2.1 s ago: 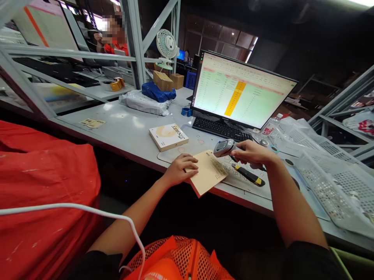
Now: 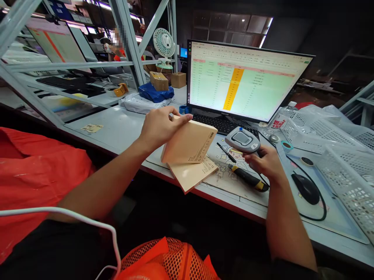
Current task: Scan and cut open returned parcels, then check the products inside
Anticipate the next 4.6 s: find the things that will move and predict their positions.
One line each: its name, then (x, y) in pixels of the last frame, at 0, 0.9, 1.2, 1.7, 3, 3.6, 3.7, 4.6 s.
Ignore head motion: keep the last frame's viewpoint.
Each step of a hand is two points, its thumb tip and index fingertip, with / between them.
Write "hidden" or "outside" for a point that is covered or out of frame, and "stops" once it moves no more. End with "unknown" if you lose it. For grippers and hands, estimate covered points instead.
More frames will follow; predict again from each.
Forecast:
flat tan box with white printed front: (190, 142) (177, 140) (172, 128) (174, 132) (148, 135) stops
grey barcode scanner: (244, 142) (251, 153) (252, 156) stops
black computer mouse: (306, 188) (306, 188) (294, 164) (301, 181) (303, 181) (303, 181) (303, 181) (299, 181)
left hand: (191, 116)/(177, 120) (173, 143)/(168, 136) (159, 140)/(148, 130) (159, 139)/(145, 117) (234, 132)/(233, 127) (244, 140)/(246, 133) (244, 139)/(247, 134) (218, 131)/(215, 123)

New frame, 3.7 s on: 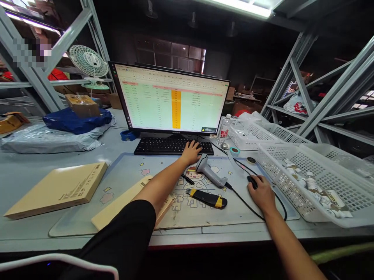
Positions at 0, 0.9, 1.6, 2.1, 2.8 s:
flat tan box with orange edge: (129, 205) (129, 205) (129, 205) (129, 205) (124, 223)
left hand: (201, 155)/(202, 148) (172, 154)/(169, 145) (194, 155)/(192, 143) (169, 151)/(166, 143) (130, 237)/(120, 210)

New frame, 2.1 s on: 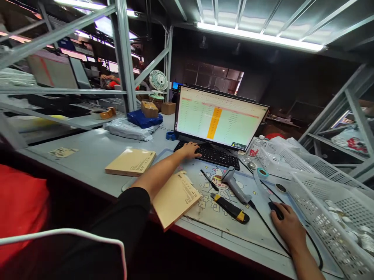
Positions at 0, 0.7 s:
left hand: (202, 156)/(200, 148) (167, 211)/(163, 189)

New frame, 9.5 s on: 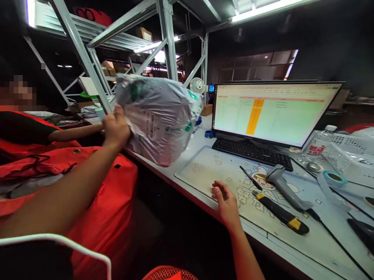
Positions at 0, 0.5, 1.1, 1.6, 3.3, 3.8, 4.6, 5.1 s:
grey barcode scanner: (285, 185) (285, 185) (284, 185) (284, 187) (304, 198) stops
grey mailer bag with green leaf print: (159, 118) (208, 154) (221, 160) (219, 161) hidden hidden (176, 147) (187, 150)
left hand: (136, 107)/(138, 128) (191, 143)/(190, 141) (224, 150)/(215, 144) (223, 152)/(214, 144) unknown
right hand: (216, 186)/(213, 182) (227, 182)/(229, 175) (289, 191)/(298, 186) (283, 200)/(290, 202) (291, 168)/(297, 165) (270, 164)/(270, 161) (270, 210)/(275, 200) (279, 215)/(278, 206)

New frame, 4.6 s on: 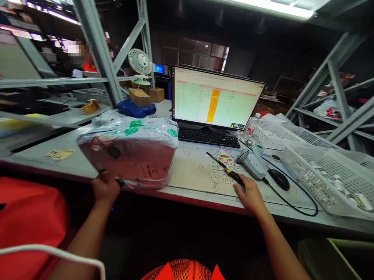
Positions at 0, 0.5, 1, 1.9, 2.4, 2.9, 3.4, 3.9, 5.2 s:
black and yellow utility knife: (236, 177) (235, 181) (208, 163) (182, 135) (157, 171) (155, 133) (197, 150) (230, 173) hidden
grey mailer bag with green leaf print: (130, 150) (150, 151) (168, 162) (156, 151) (144, 145) (164, 165) (166, 163) (163, 164) (162, 203)
left hand: (110, 176)/(108, 189) (110, 152)/(116, 169) (138, 157)/(136, 162) (137, 147)/(141, 143) (94, 138)/(102, 153) (121, 137)/(121, 157) (128, 138)/(125, 156) (142, 141)/(144, 137) (164, 236)/(159, 245)
right hand: (233, 184)/(234, 174) (239, 185)/(236, 178) (208, 164)/(206, 154) (179, 140)/(180, 126) (162, 177)/(152, 163) (159, 137)/(154, 131) (196, 153)/(201, 151) (235, 177)/(233, 170) (156, 148)/(154, 138)

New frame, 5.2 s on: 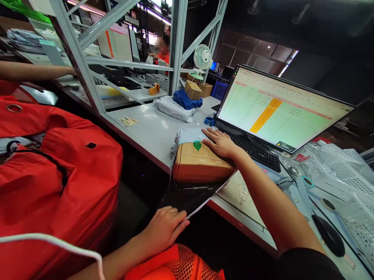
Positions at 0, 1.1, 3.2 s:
grey mailer bag with green leaf print: (193, 191) (205, 175) (161, 156)
taped brown cardboard box: (200, 162) (180, 156) (168, 221)
left hand: (187, 219)/(180, 224) (191, 195)/(183, 203) (146, 168)/(136, 175)
right hand: (203, 139)/(202, 130) (198, 137)/(209, 134) (227, 218)/(220, 207)

